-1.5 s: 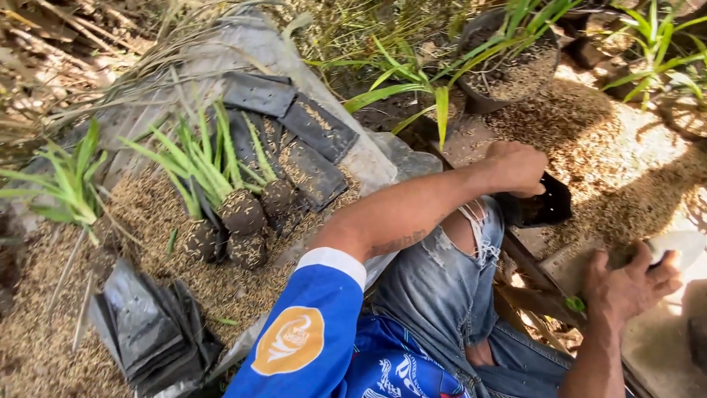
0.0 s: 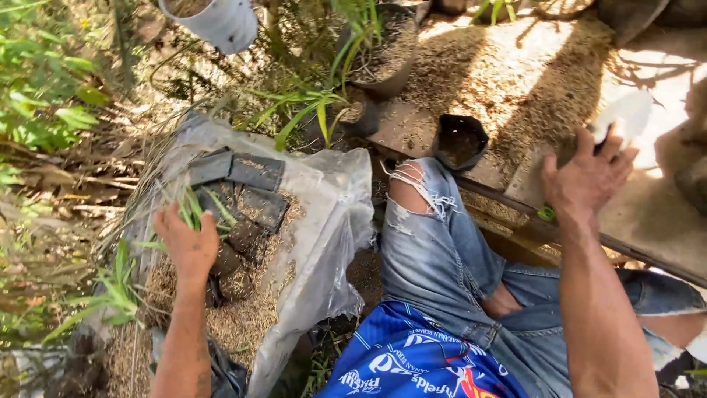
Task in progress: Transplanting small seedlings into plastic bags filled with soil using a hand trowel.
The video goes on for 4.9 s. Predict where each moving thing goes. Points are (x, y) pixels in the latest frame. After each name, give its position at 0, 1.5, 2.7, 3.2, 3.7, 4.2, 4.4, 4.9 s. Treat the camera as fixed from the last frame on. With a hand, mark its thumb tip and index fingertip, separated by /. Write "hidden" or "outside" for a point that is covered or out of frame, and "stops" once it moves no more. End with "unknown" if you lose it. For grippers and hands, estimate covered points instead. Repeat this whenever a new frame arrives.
green seedling with root ball: hidden (217, 230) (191, 262) (248, 195) (439, 107) (469, 106) (479, 111) (461, 117)
left hand: (212, 213)/(182, 203) (196, 232)/(161, 230) (186, 248)/(162, 237) (234, 159)/(212, 135) (445, 90)/(453, 64) (479, 100)/(490, 100) (482, 109)/(492, 108) (472, 127)/(477, 120)

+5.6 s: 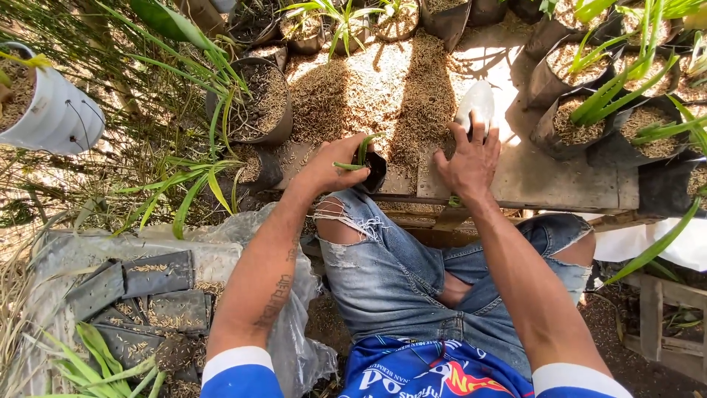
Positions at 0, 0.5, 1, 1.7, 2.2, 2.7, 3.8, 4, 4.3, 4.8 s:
open black plastic planting bag: (370, 172) (370, 172) (370, 172) (370, 172) (368, 174) (386, 174) stops
left hand: (368, 173)/(370, 154) (365, 171)/(366, 153) (364, 174)/(365, 154) (355, 171)/(359, 152) (360, 170)/(363, 150) (383, 177)/(381, 155) (377, 175)/(375, 156) (377, 175)/(376, 156) (373, 170)/(375, 152) (372, 172)/(372, 153)
right hand: (441, 152)/(448, 127) (440, 152)/(450, 127) (443, 151)/(450, 127) (441, 151)/(449, 126) (383, 168)/(388, 147) (404, 166)/(401, 149) (399, 195)/(397, 190) (404, 190)/(403, 185) (407, 190)/(406, 185) (414, 183)/(408, 166)

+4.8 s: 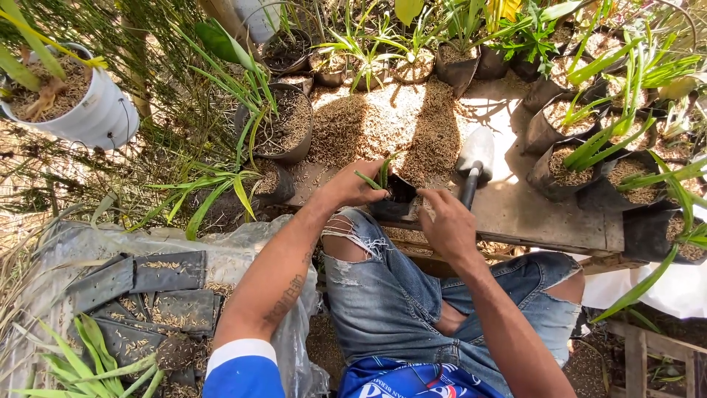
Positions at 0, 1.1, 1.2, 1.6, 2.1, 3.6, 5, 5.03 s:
hand trowel with black and green handle: (473, 175) (473, 175) (473, 175) (474, 179) (472, 178) (474, 175) (478, 201) (477, 202)
right hand: (422, 209)/(418, 193) (439, 225)/(466, 202) (440, 226)/(467, 203) (441, 229)/(467, 206) (442, 228)/(465, 206) (522, 190)/(511, 195) (497, 199)/(480, 193) (495, 199)/(479, 193)

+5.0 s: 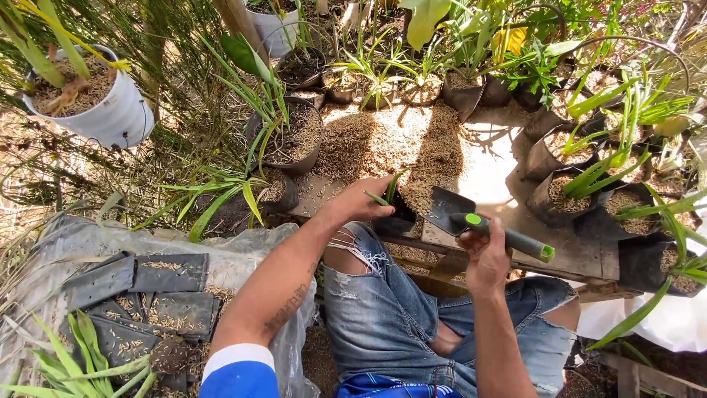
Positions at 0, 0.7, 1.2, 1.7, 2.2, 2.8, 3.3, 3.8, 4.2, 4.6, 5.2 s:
hand trowel with black and green handle: (481, 222) (468, 220) (463, 219) (461, 218) (457, 218) (454, 218) (453, 218) (445, 218) (438, 220) (480, 216) (502, 228)
right hand: (499, 221)/(483, 214) (483, 219)/(471, 211) (474, 217)/(466, 207) (469, 216)/(463, 206) (462, 217)/(461, 207) (456, 216)/(459, 205) (453, 217)/(456, 205) (440, 219)/(446, 207) (427, 225)/(436, 211) (479, 217)/(488, 207) (514, 225)/(511, 222)

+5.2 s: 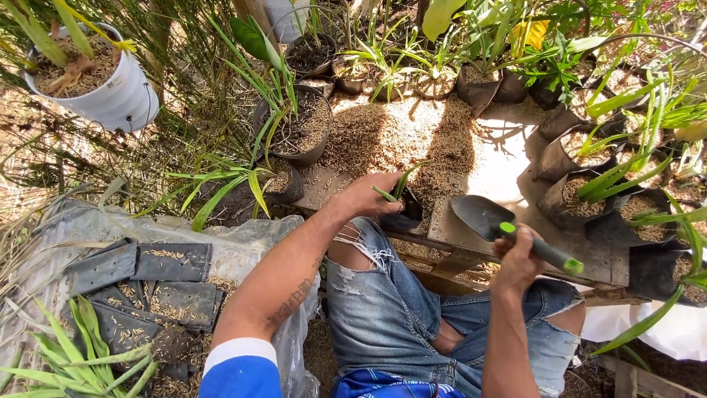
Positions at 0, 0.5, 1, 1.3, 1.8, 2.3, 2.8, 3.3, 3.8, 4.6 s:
hand trowel with black and green handle: (510, 231) (471, 216) (482, 220) (491, 220) (485, 224) (465, 225) (446, 224) (438, 226) (439, 226) (493, 221)
right hand: (524, 228)/(520, 225) (483, 218)/(475, 214) (499, 223)/(491, 215) (509, 225)/(500, 215) (503, 226)/(495, 216) (473, 224)/(472, 215) (439, 231)/(449, 215) (426, 236)/(435, 220) (427, 239)/(436, 221) (480, 227)/(497, 215)

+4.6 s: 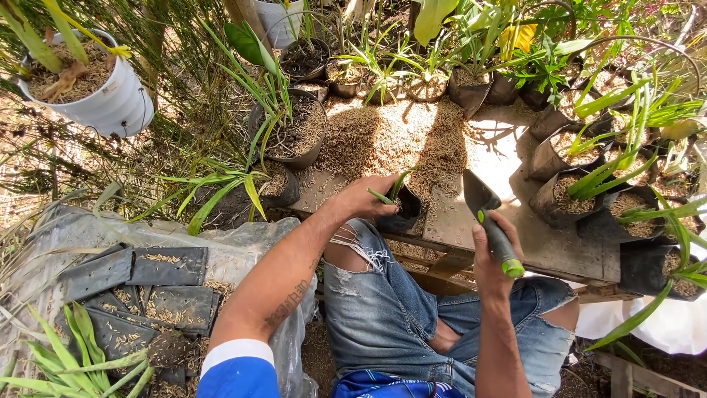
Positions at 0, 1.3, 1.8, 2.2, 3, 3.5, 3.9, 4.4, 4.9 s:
hand trowel with black and green handle: (487, 218) (485, 213) (473, 216) (470, 219) (470, 220) (491, 208) (481, 195) (484, 194) (476, 195)
right hand: (474, 224)/(491, 212) (468, 224)/(486, 215) (451, 230)/(468, 219) (448, 233)/(464, 221) (448, 234)/(463, 223) (479, 215)/(496, 207) (468, 201)/(487, 191) (481, 201)/(494, 193) (472, 202)/(484, 193)

